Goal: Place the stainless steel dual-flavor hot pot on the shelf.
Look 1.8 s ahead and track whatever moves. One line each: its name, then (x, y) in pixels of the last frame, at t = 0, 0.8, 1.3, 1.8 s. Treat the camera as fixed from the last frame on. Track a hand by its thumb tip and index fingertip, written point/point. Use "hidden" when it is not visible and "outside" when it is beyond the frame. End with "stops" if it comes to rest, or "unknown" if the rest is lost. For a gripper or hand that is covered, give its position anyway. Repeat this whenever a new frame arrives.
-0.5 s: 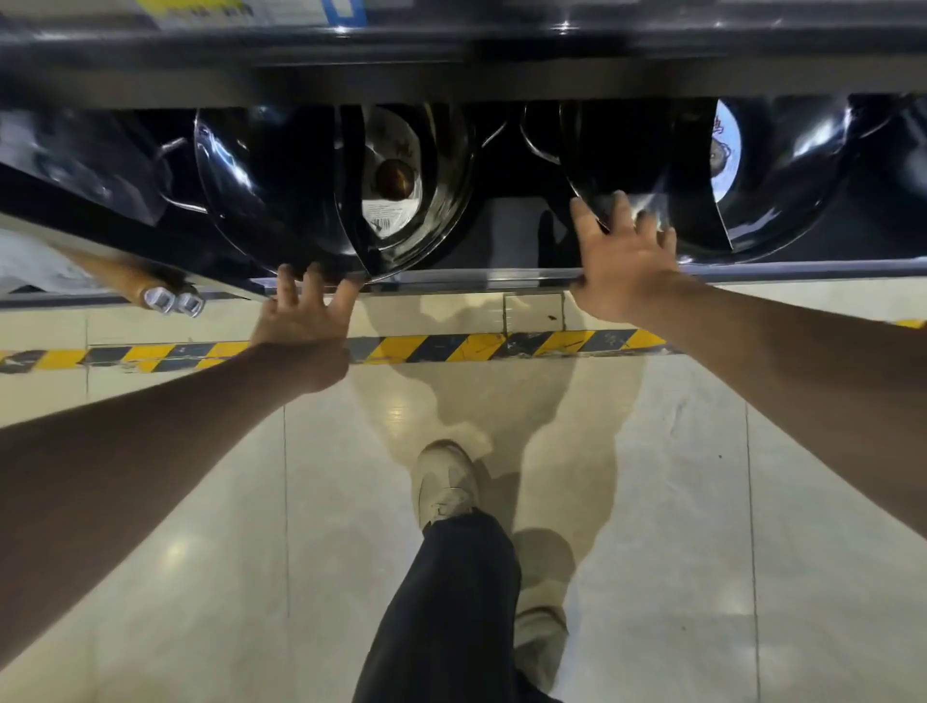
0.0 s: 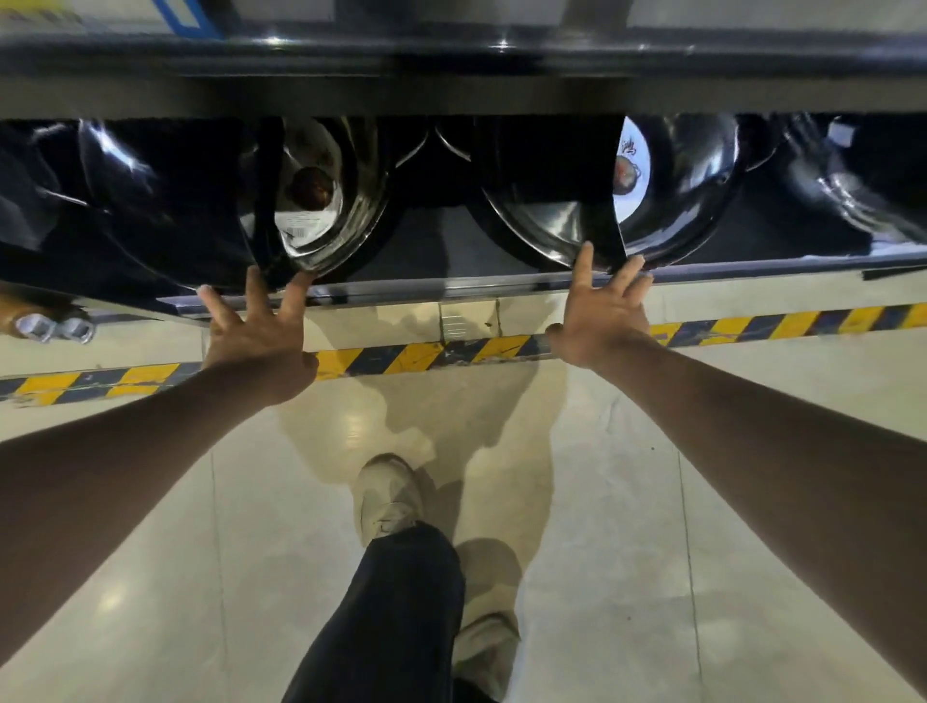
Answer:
left hand: (319, 350)/(298, 269) (315, 363)/(315, 280) (599, 359)/(577, 248) outside
right hand: (553, 328)/(593, 240) (606, 324)/(615, 239) (906, 337)/(870, 279) outside

